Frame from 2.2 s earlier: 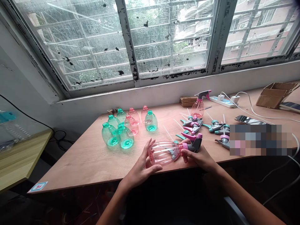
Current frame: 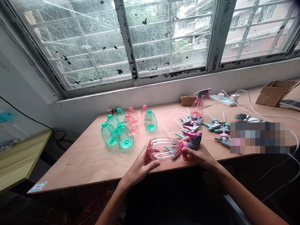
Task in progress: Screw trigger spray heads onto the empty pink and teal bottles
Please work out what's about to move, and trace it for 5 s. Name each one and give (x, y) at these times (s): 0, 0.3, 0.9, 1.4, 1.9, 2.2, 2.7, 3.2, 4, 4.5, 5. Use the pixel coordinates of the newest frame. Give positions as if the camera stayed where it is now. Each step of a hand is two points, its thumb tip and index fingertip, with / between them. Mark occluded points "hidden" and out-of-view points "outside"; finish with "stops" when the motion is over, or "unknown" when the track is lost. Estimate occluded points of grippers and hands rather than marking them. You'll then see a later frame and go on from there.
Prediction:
right hand: (181, 149)/(181, 145) (181, 148)/(181, 145) (181, 148)/(181, 145) (182, 149)/(181, 143) (181, 148)/(183, 146) (181, 148)/(182, 146) (181, 149)/(182, 146) (181, 149)/(182, 146) (187, 139)/(183, 147) (185, 143)/(183, 146) (185, 141)/(188, 146)

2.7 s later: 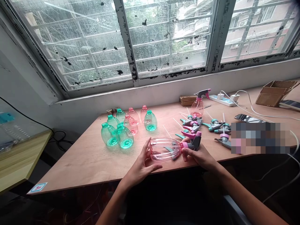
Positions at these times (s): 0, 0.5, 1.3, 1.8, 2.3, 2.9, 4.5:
translucent pink bottle: (165, 149) (166, 150) (166, 151) (166, 150) (168, 150) (162, 172) (177, 107)
pink and grey trigger spray head: (195, 142) (195, 143) (195, 141) (197, 144) (197, 143) (205, 195) (190, 97)
left hand: (160, 165)/(150, 138) (160, 165)/(150, 138) (161, 167)/(154, 141) (157, 164)/(151, 139) (160, 166)/(155, 140) (147, 154)/(156, 150) (157, 158)/(153, 142)
right hand: (181, 149)/(182, 146) (182, 149)/(183, 146) (187, 140)/(183, 148) (185, 143)/(184, 147) (185, 141)/(188, 147) (184, 174)/(182, 174) (177, 106)/(182, 101)

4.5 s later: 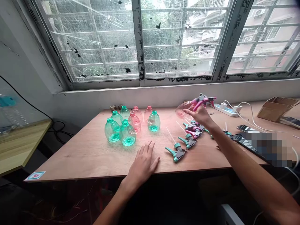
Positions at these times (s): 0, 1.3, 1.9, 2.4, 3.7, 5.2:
pink and grey trigger spray head: (199, 101) (183, 102) stops
translucent teal bottle: (154, 122) (153, 122) (151, 135) (150, 143) (152, 147) (159, 148)
teal and grey trigger spray head: (178, 153) (178, 153) (178, 153) (176, 155) (183, 148) (190, 148)
left hand: (160, 158)/(157, 142) (159, 159)/(159, 152) (157, 153)/(139, 134) (148, 145)/(139, 135) (154, 150)/(140, 141) (160, 162)/(146, 133)
right hand: (184, 110)/(189, 105) (146, 122)/(157, 114) (155, 142)/(160, 128) (170, 166)/(165, 152) (177, 150)/(173, 137) (176, 154)/(177, 150)

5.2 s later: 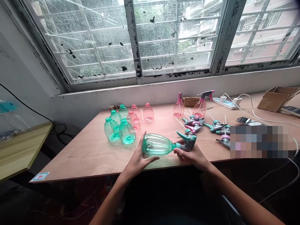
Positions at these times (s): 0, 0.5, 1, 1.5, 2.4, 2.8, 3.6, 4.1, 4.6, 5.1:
left hand: (159, 158)/(144, 131) (157, 153)/(148, 133) (158, 155)/(147, 132) (159, 158)/(149, 135) (160, 158)/(149, 133) (155, 151)/(150, 135) (158, 159)/(146, 132) stops
right hand: (175, 150)/(175, 146) (175, 149)/(175, 146) (175, 149)/(175, 146) (175, 149)/(175, 146) (176, 148)/(176, 146) (176, 147)/(177, 146) (178, 144)/(179, 144) (178, 143)/(179, 143) (177, 145)/(179, 144) (179, 142)/(181, 143)

